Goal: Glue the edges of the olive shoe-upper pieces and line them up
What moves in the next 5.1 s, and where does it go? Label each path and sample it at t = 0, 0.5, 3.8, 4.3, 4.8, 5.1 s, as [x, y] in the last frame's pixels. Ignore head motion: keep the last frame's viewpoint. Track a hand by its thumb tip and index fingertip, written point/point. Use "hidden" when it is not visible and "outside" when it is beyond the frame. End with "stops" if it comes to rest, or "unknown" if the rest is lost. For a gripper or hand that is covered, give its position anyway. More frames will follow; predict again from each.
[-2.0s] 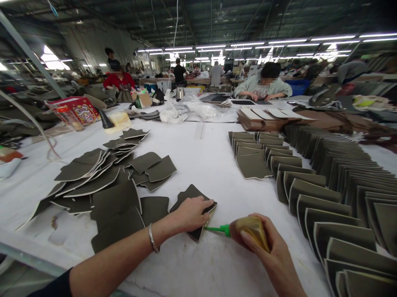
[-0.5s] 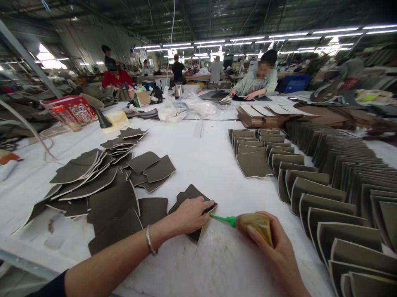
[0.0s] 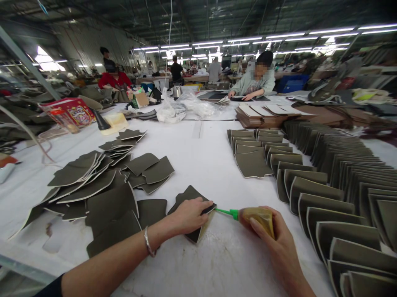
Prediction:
glue bottle with green nozzle: [256, 221] [259, 246] hidden hidden hidden [282, 256]
olive shoe-upper piece: [114, 234] [114, 234] [129, 231] [147, 212] [184, 217] [186, 220]
olive shoe-upper piece: [151, 212] [151, 212] [151, 212] [164, 199] [169, 188] [169, 188]
left hand: [204, 215]/[214, 204] [204, 210]/[211, 200] [166, 219]/[168, 215] [156, 220]/[161, 202] [188, 234]/[195, 221] [187, 246]/[195, 229]
right hand: [253, 222]/[258, 212] [267, 237]/[256, 234] unknown

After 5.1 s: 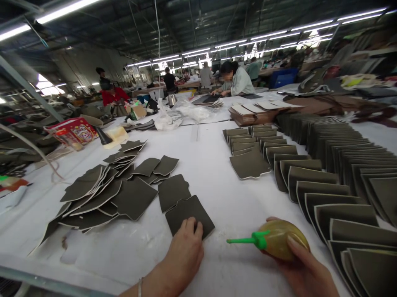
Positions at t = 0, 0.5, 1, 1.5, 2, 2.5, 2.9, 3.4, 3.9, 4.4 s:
glue bottle with green nozzle: [280, 240] [278, 240] [277, 233] [249, 219] [251, 219] [254, 219] [253, 221] [249, 231] [249, 234] [251, 229]
left hand: [193, 243]/[200, 227] [194, 238]/[201, 228] [207, 213]/[213, 217] [208, 213]/[215, 214] [209, 215]/[217, 212] [207, 216]/[218, 211] [207, 216]/[218, 210] [206, 215]/[218, 207] stops
right hand: [286, 236]/[274, 221] [284, 236]/[273, 222] [275, 232]/[279, 216] [241, 221]/[250, 203] [243, 219]/[252, 205] [248, 216]/[255, 204] [248, 220]/[253, 207] [245, 231]/[250, 217] [246, 234]/[252, 221] [248, 230]/[254, 217]

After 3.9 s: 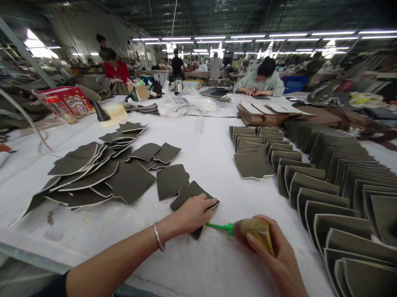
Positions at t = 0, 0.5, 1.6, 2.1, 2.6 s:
glue bottle with green nozzle: [253, 234] [254, 229] [254, 235] [249, 243] [249, 246]
right hand: [251, 234]/[256, 222] [252, 229]/[258, 217] [252, 234]/[257, 224] [251, 236]/[254, 227] [249, 243]/[252, 231]

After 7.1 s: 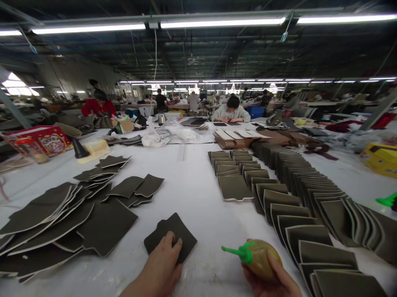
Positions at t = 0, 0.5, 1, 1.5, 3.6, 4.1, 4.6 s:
glue bottle with green nozzle: hidden [257, 258] [225, 243] [222, 241] hidden hidden [265, 253]
olive shoe-upper piece: [170, 238] [170, 237] [168, 244] [168, 244] [169, 235] [172, 229] [171, 238]
left hand: [175, 265]/[182, 243] [178, 258]/[184, 241] [183, 239]/[193, 234] [182, 240]/[192, 231] [183, 240]/[191, 232] [182, 182]/[185, 180] [182, 258]/[180, 240]

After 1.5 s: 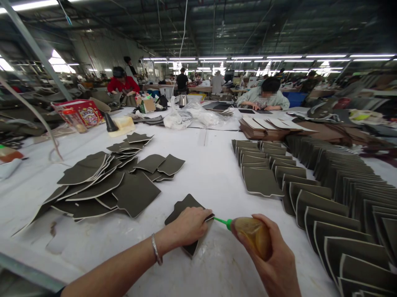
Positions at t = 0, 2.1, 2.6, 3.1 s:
glue bottle with green nozzle: [251, 235] hidden hidden [297, 258]
olive shoe-upper piece: [189, 223] [189, 214] [193, 210] [191, 218]
left hand: [203, 223]/[213, 216] [205, 223]/[212, 217] [205, 168]/[209, 165] [203, 239]/[201, 221]

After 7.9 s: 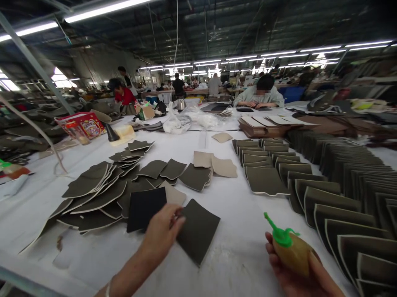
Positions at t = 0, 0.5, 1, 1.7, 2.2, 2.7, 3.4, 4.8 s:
glue bottle with green nozzle: [293, 252] [286, 257] [271, 247] [258, 240] [261, 243] [257, 253] [256, 262] [253, 268]
left hand: [181, 217]/[182, 211] [208, 248]/[209, 232] [205, 234]/[213, 233] [208, 234]/[216, 230] [205, 235]/[216, 229] [204, 236]/[218, 224] stops
right hand: [307, 251]/[289, 238] [288, 253]/[286, 236] [265, 246]/[275, 229] [250, 239]/[259, 223] [251, 241]/[259, 227] [252, 250]/[258, 235] [250, 262]/[256, 245] [251, 260]/[255, 245]

